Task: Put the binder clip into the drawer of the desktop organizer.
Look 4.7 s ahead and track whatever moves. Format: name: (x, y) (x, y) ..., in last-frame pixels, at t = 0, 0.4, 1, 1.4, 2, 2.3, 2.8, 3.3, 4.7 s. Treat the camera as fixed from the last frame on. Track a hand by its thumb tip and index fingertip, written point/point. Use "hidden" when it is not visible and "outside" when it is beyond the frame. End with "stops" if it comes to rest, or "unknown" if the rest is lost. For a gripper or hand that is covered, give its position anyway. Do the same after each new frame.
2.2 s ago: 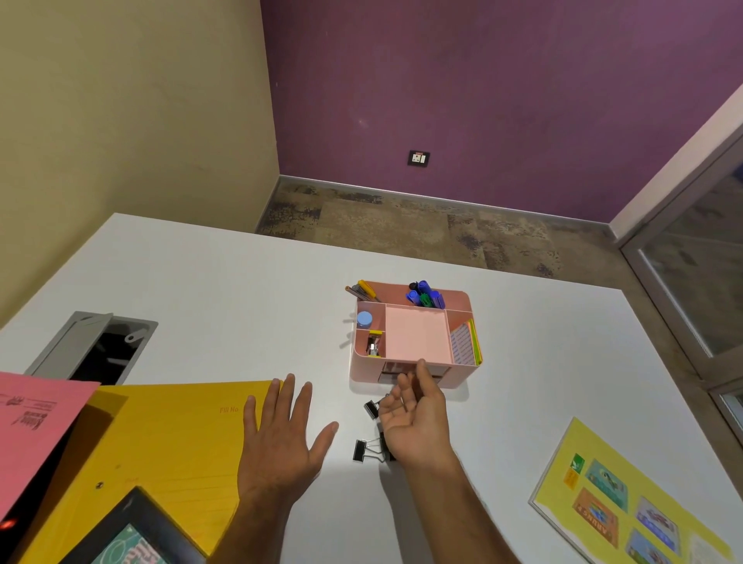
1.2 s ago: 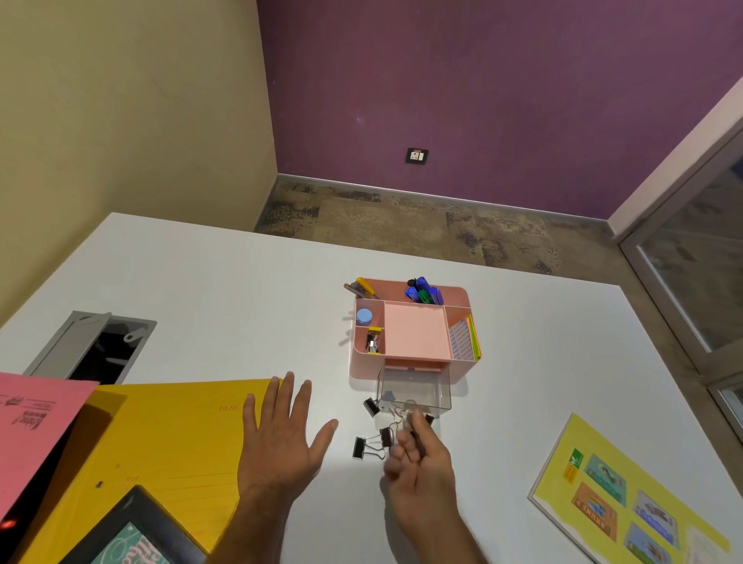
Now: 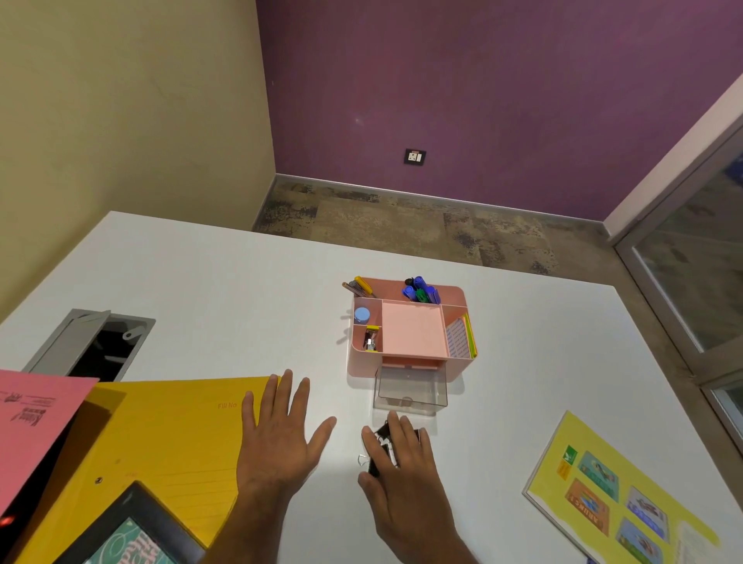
black binder clip: hidden hidden (372, 447) (368, 445) (422, 394) (420, 383) (429, 374) stops
black binder clip: (382, 431) (385, 436) (387, 447) (387, 447) (386, 446) (387, 441) (402, 431) (405, 405) (406, 366)
black binder clip: (374, 467) (375, 473) (376, 492) (376, 492) (376, 492) (376, 492) (376, 492) (376, 492) hidden
left hand: (331, 418)/(301, 387) (332, 414)/(301, 389) (384, 442)/(368, 434) (382, 444)/(378, 440) (384, 446)/(399, 425) (383, 441)/(391, 430) (404, 441)/(409, 430) (409, 418)/(398, 394) (397, 475)/(383, 464)
right hand: (362, 475)/(366, 430) (362, 479)/(371, 431) (436, 470)/(425, 448) (420, 465)/(421, 445) (431, 400)/(423, 388) (425, 393)/(416, 382) (423, 398)/(419, 384) (428, 404)/(421, 391) (415, 396)/(404, 378)

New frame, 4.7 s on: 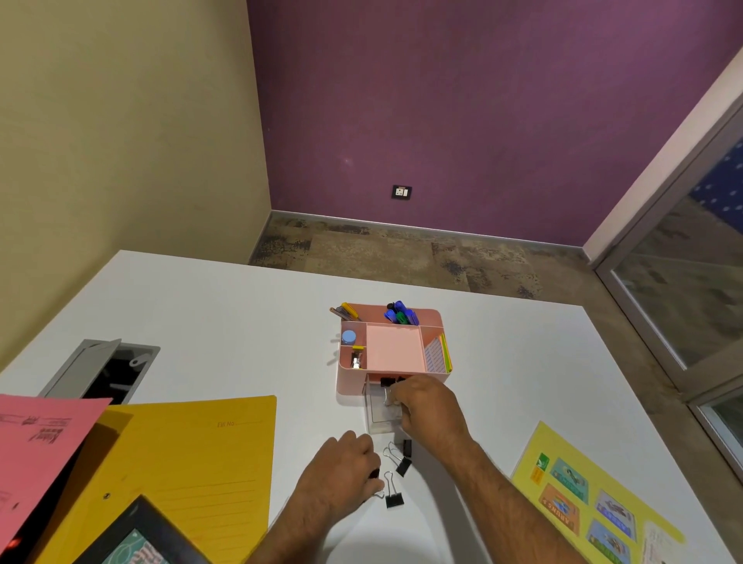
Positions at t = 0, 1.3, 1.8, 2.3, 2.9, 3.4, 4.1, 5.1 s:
black binder clip: (374, 473) (399, 397) (393, 407) stops
black binder clip: hidden (358, 498) (359, 487) (385, 434) (388, 397) (377, 399) stops
black binder clip: (395, 500) (395, 500) (395, 500) (395, 500) (393, 498) (388, 491) (393, 457) (414, 391)
left hand: (382, 483)/(370, 475) (379, 489)/(364, 457) (366, 494)/(363, 473) (394, 451)/(383, 428) (413, 500)/(391, 473) (387, 493)/(387, 468) (403, 471)/(390, 455) (404, 475)/(415, 444)
right hand: (396, 409)/(386, 392) (400, 404)/(397, 395) (403, 397)/(393, 386) (400, 424)/(397, 413) (395, 401)/(387, 391) (396, 403)/(383, 392) (402, 407)/(392, 399) (423, 405)/(409, 401)

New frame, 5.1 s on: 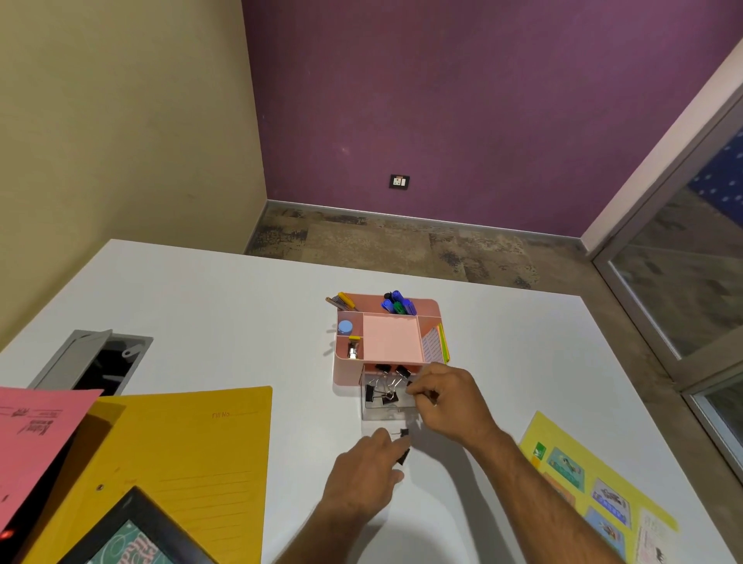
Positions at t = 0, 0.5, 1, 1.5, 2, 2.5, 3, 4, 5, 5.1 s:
black binder clip: (403, 457) (397, 470) (391, 479) (402, 426) (407, 403) (405, 393) stops
black binder clip: (404, 435) (404, 435) (404, 435) (404, 435) (404, 435) (399, 448) (396, 459) (394, 439) (392, 387) (392, 387)
left hand: (401, 465)/(411, 434) (399, 475)/(395, 455) (402, 490)/(396, 471) (415, 434)/(392, 429) (413, 446)/(386, 431) (409, 451)/(414, 414) (399, 460)/(398, 443) (416, 462)/(382, 426) (365, 471)/(340, 424) (364, 472)/(339, 426)
right hand: (420, 395)/(406, 391) (422, 392)/(404, 385) (423, 398)/(414, 390) (402, 433)/(399, 419) (413, 405)/(414, 398) (407, 392)/(403, 388) (418, 388)/(403, 382) (400, 439)/(395, 432) (402, 388)/(389, 386) (399, 388)/(386, 381)

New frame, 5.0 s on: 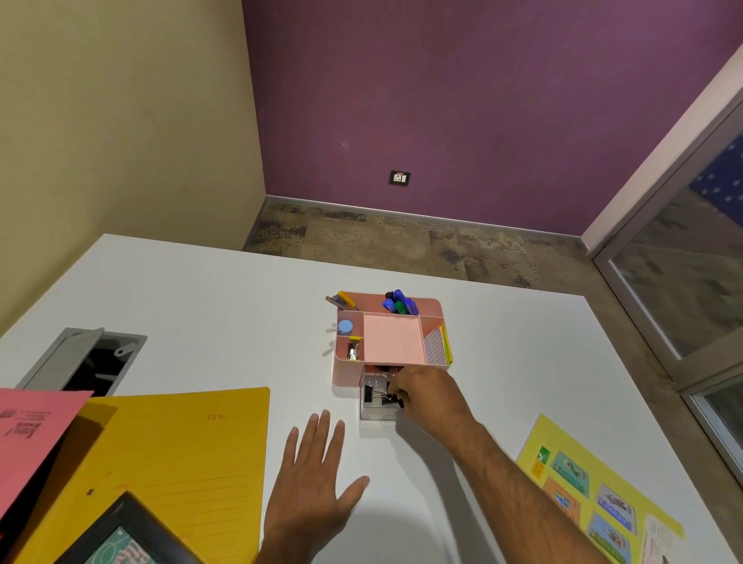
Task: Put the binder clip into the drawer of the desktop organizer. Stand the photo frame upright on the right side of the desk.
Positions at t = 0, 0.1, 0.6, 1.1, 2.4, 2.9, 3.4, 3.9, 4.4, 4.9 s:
pink desktop organizer: (391, 340) (391, 340) (391, 340) (391, 340) (391, 338) (380, 299) (374, 294) stops
clear plastic drawer: (384, 397) (384, 397) (393, 394) (391, 381) (371, 330) stops
left hand: (365, 475)/(339, 427) (364, 477)/(339, 429) (365, 481)/(340, 430) (368, 481)/(343, 430) (339, 331)/(347, 332) (327, 294)/(333, 291) (331, 281)/(332, 283) (352, 332)/(318, 300) (322, 397)/(287, 363) (195, 523)/(149, 463)
right hand: (403, 391)/(390, 387) (401, 390)/(387, 383) (389, 448)/(375, 420) (379, 416)/(373, 392) (445, 357)/(438, 346) (427, 315)/(422, 306) (420, 304)/(416, 301) (412, 324)/(429, 314) (333, 401)/(372, 348) (218, 530)/(266, 441)

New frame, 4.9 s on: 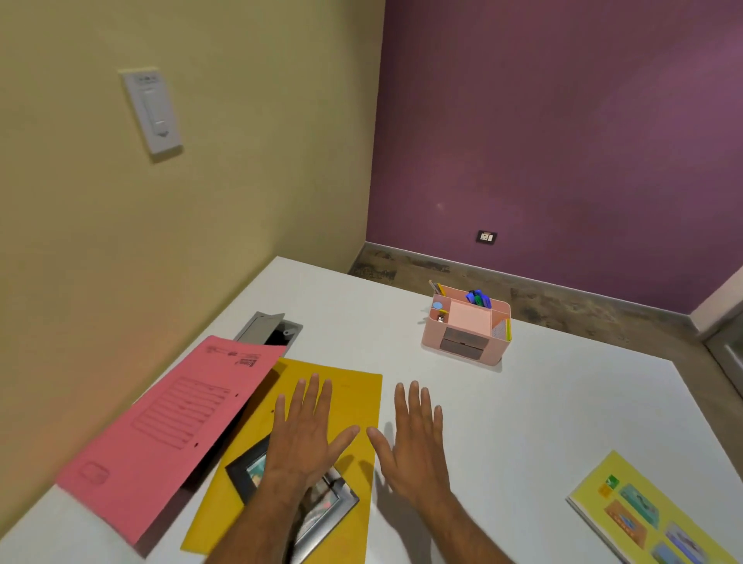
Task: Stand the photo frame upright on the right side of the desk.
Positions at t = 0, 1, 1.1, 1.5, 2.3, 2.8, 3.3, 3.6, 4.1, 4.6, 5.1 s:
black photo frame: (296, 491) (292, 490) (292, 490) (302, 496) (409, 448) (455, 417) (480, 429) (474, 451) (475, 454) (493, 447) (609, 418)
left hand: (356, 425)/(323, 392) (269, 480)/(228, 487) (269, 479)/(237, 494) (282, 487)/(277, 506) (361, 403)/(373, 427) (497, 487)/(465, 422) (473, 440)/(472, 431) (459, 432)/(458, 422) (454, 431)/(453, 420) (452, 413)/(459, 424) (512, 429)/(505, 414)
right hand: (374, 427)/(404, 384) (316, 480)/(340, 475) (321, 487)/(342, 471) (341, 501)/(352, 480) (452, 445)/(454, 438) (491, 413)/(497, 424) (483, 408)/(505, 406) (510, 432)/(519, 434) (486, 469)/(480, 454) (499, 467)/(499, 447) (623, 433)/(618, 422)

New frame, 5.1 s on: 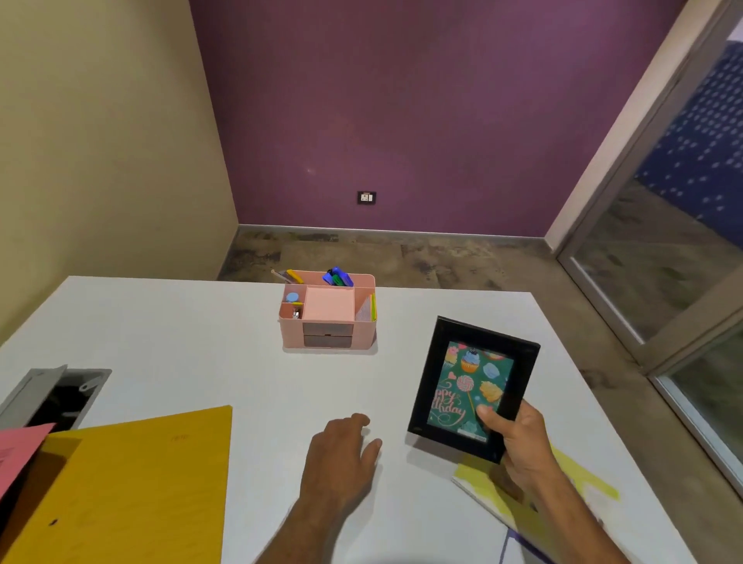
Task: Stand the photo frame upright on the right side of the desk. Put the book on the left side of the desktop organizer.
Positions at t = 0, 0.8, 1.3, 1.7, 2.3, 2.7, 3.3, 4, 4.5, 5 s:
black photo frame: (472, 390) (545, 315) (541, 301) stops
yellow book: (528, 494) (528, 494) (528, 494) (528, 494) (528, 494) (528, 494) (519, 501) (504, 489) (447, 483) (427, 487)
left hand: (379, 433)/(373, 414) (445, 401)/(430, 377) (445, 397)/(427, 376) (445, 397)/(428, 376) (442, 399)/(427, 377) (449, 420)/(430, 394) (508, 502)/(468, 486) (479, 510)/(486, 499) (418, 506)/(420, 494) (389, 512)/(392, 498)
right hand: (482, 412)/(483, 387) (543, 326)/(552, 319) (542, 318)/(546, 307) (540, 311)/(546, 304) (553, 343)/(586, 337) (549, 431)/(564, 406) (548, 516)/(569, 474) (563, 501)/(563, 484) outside outside

